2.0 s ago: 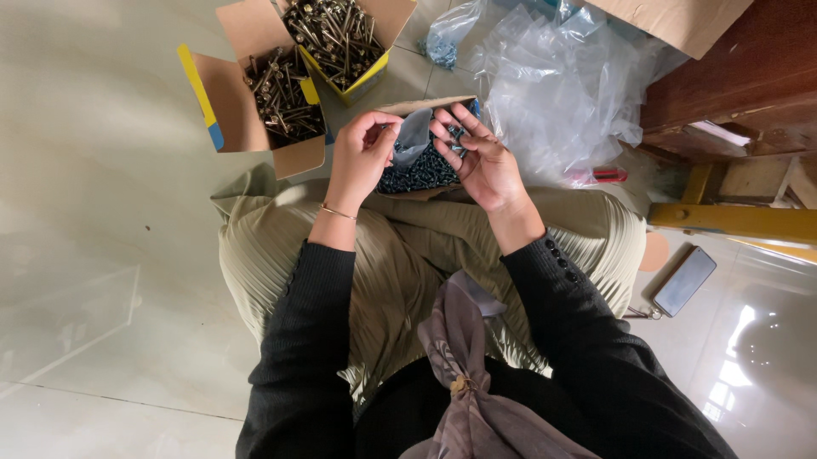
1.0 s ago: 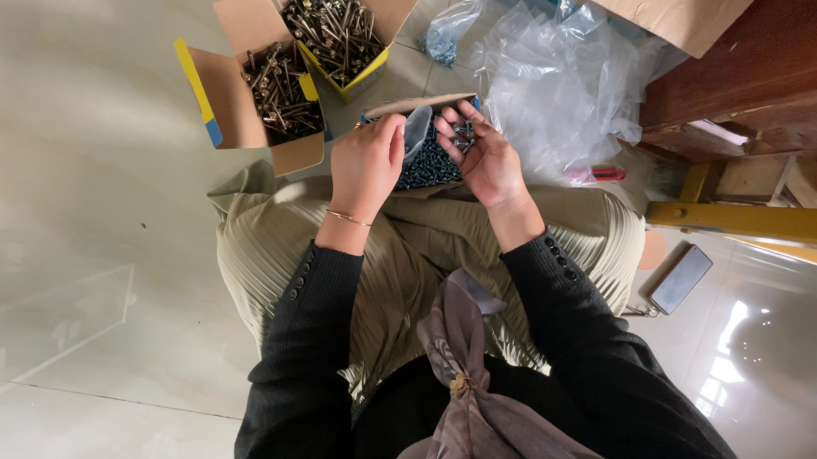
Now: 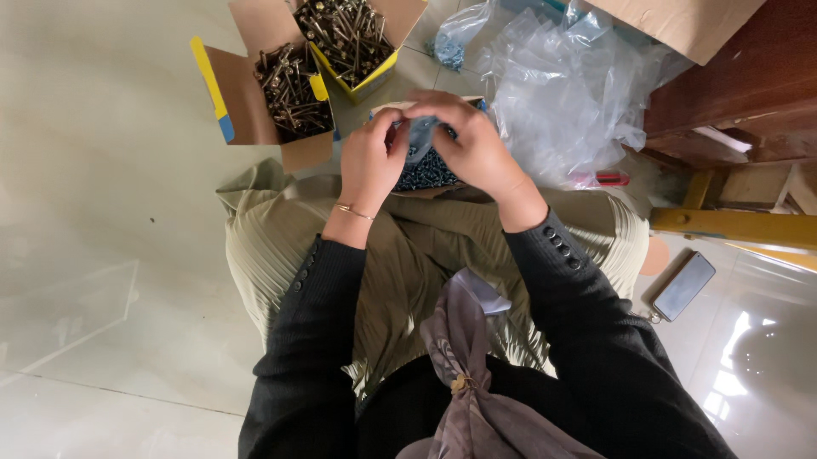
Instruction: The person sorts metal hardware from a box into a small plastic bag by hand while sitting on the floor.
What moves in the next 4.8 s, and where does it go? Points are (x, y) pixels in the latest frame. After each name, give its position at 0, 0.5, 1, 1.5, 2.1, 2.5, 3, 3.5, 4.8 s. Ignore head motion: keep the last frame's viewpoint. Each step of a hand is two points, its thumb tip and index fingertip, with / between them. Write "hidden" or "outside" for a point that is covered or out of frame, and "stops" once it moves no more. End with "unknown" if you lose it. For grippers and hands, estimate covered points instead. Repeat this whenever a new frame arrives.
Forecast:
small clear plastic bag: (420, 138) (425, 119) (427, 121) (429, 121) (433, 126) (432, 128) (434, 127) (434, 129) (423, 131)
left hand: (407, 127)/(407, 121) (426, 145)/(424, 131) (421, 140)/(423, 132) (420, 142)/(424, 135) (419, 141)/(423, 129) (419, 139)/(422, 128) (416, 139)/(422, 127) (409, 133)/(413, 125) (399, 121)/(403, 115)
right hand: (443, 128)/(405, 111) (371, 209)/(369, 201) (450, 144)/(446, 131) (434, 176)/(435, 151) (446, 176)/(445, 160) (447, 165)/(444, 163) (454, 174)/(452, 167) (435, 159)/(435, 154) (477, 130)/(468, 92)

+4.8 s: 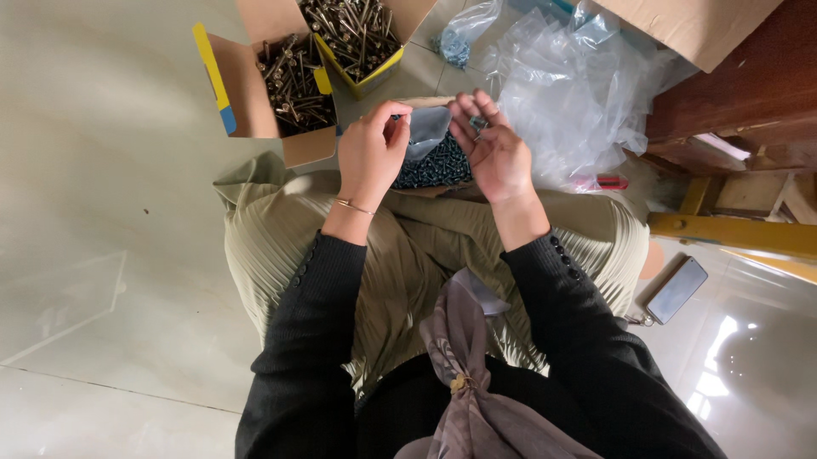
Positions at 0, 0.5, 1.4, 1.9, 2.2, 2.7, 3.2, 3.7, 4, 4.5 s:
small clear plastic bag: (426, 131) (432, 136) (464, 47) stops
small clear plastic bag: hidden hidden hidden (542, 94) (506, 159) (427, 114) (429, 117) (425, 125) (424, 133) (418, 133)
left hand: (405, 121)/(409, 115) (418, 125)/(419, 128) (393, 106)/(399, 99) (406, 118)/(413, 110) (452, 118)/(450, 93) (391, 116)/(401, 103) (411, 145)/(432, 120) (395, 141)/(409, 122) (408, 128)/(417, 117) (405, 126)/(414, 114)
right hand: (483, 132)/(475, 94) (422, 174)/(426, 101) (537, 58)/(537, 50) (567, 58)/(560, 69) (509, 140)/(510, 142) (463, 107)/(466, 88) (423, 176)/(431, 156) (434, 178)/(424, 151) (435, 173)/(422, 154) (437, 172)/(422, 159)

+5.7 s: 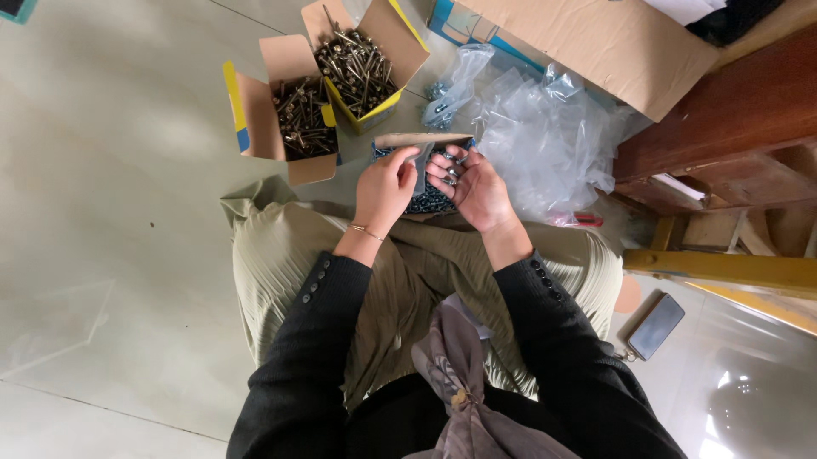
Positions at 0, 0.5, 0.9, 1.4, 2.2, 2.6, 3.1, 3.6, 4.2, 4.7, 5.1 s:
small clear plastic bag: (420, 168) (427, 178) (416, 161) (408, 153) (415, 158) (414, 158) (414, 158) (409, 156) stops
handful of small blue screws: hidden hidden hidden hidden hidden hidden hidden (442, 169) (447, 170) (452, 138) hidden
left hand: (411, 165)/(418, 152) (416, 165)/(425, 154) (406, 158)/(417, 141) (391, 154)/(405, 134) stops
right hand: (474, 151)/(450, 150) (445, 168)/(427, 173) (444, 150)/(430, 155) (420, 207)/(416, 184) (416, 210)/(415, 200) (425, 206)/(418, 201) (417, 213)/(413, 215) (439, 160)/(441, 156) (459, 147)/(442, 145) (453, 155)/(447, 129) (442, 154)/(429, 141)

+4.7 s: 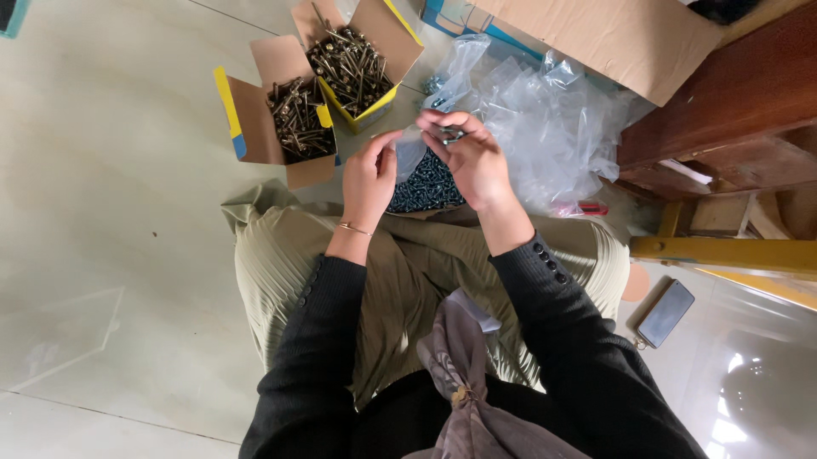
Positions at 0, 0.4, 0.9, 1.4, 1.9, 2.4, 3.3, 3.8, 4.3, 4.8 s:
handful of small blue screws: hidden hidden hidden hidden (449, 167) (451, 170) (453, 168) (453, 150) hidden hidden
right hand: (450, 151)/(443, 125) (440, 149)/(426, 137) (415, 174)/(411, 160) (425, 171)/(417, 162) (462, 156)/(447, 142) (462, 154)/(445, 140) (463, 155)/(455, 126) (464, 160)/(452, 135) (444, 152)/(418, 129) (409, 188)/(423, 171)

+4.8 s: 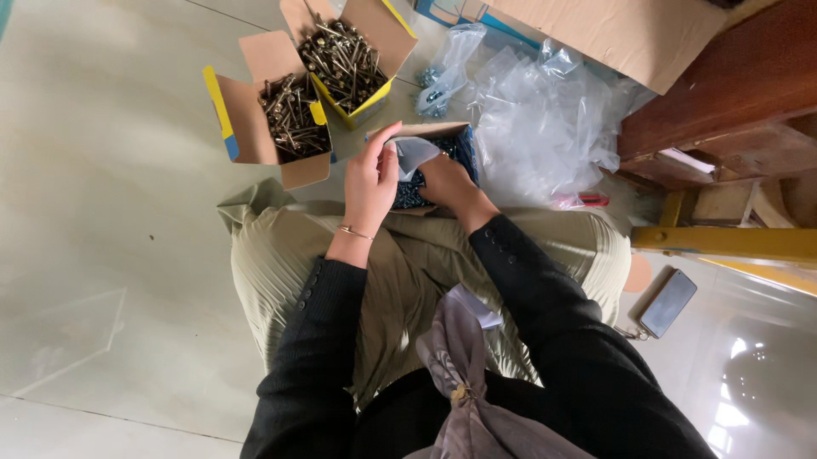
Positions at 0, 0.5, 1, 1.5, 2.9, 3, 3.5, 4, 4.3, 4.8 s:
left hand: (387, 149)/(400, 124) (391, 151)/(404, 130) (387, 150)/(401, 132) (387, 148)/(401, 130) (388, 145)/(402, 128) (388, 145)/(400, 128) (387, 146)/(398, 127) (387, 149)/(396, 126) (386, 148)/(395, 126) (387, 155)/(392, 143)
right hand: (404, 184)/(418, 166) (417, 187)/(425, 176) (425, 174)/(417, 167) (462, 150)/(442, 137) (457, 172)/(440, 127) (459, 173)/(439, 128) (457, 174)/(447, 137) (414, 142)/(397, 139) (432, 159)/(431, 154) (422, 201)/(421, 183)

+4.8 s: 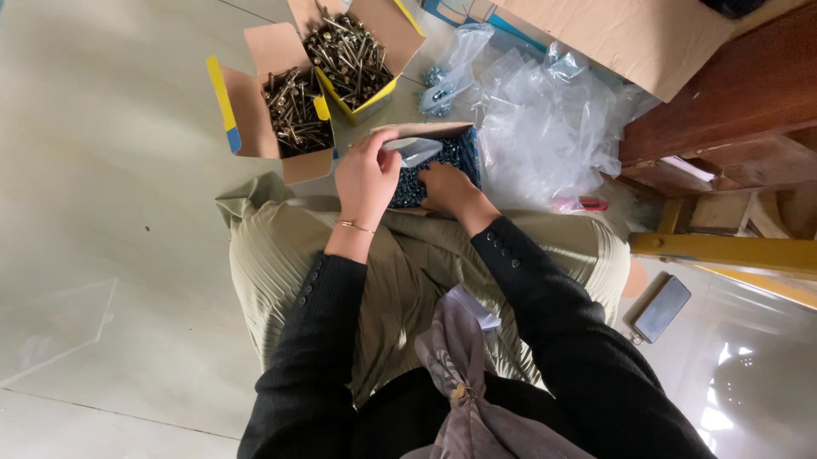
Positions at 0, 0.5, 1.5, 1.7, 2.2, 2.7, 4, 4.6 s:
small clear plastic bag: (414, 152) (415, 184) (414, 164) stops
left hand: (392, 153)/(397, 141) (409, 159)/(412, 155) (396, 143)/(394, 142) (395, 139)/(391, 139) (398, 138)/(396, 133) (398, 139)/(398, 133) (396, 138)/(400, 134) (401, 143)/(402, 136)
right hand: (423, 200)/(422, 182) (423, 201)/(421, 189) (462, 152)/(450, 130) (465, 155)/(449, 127) (475, 158)/(457, 136) (474, 168)/(456, 130) (485, 149)/(463, 124) (451, 129)/(435, 134)

